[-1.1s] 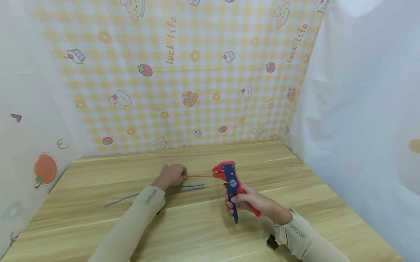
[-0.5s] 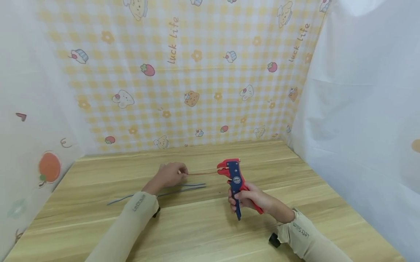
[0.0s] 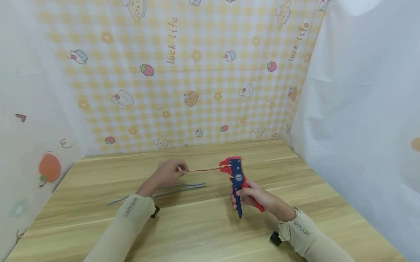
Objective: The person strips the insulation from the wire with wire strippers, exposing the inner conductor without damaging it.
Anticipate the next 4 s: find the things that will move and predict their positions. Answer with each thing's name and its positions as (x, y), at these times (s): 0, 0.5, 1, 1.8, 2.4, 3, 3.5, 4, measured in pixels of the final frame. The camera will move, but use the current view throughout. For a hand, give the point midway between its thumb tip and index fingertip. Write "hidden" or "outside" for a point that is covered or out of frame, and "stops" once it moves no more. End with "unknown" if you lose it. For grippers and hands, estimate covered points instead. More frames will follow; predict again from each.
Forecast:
thin red wire: (199, 170) (199, 169) (200, 170) (200, 171) (199, 174) (200, 171) (199, 171) (181, 166)
left hand: (183, 173) (183, 173) (184, 174) (184, 174) (184, 175) (185, 176) (182, 173) (163, 169)

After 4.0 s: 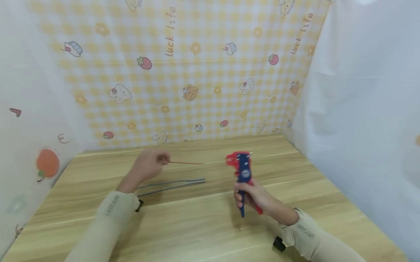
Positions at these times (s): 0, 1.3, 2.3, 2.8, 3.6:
red and blue wire stripper: (245, 174) (238, 168) (229, 168) (227, 166) (218, 167)
thin red wire: (179, 162) (175, 171) (177, 182) (174, 182) (175, 185)
left hand: (162, 166) (159, 173) (162, 184) (161, 186) (165, 180)
right hand: (234, 189) (226, 182) (220, 179) (223, 174) (221, 168)

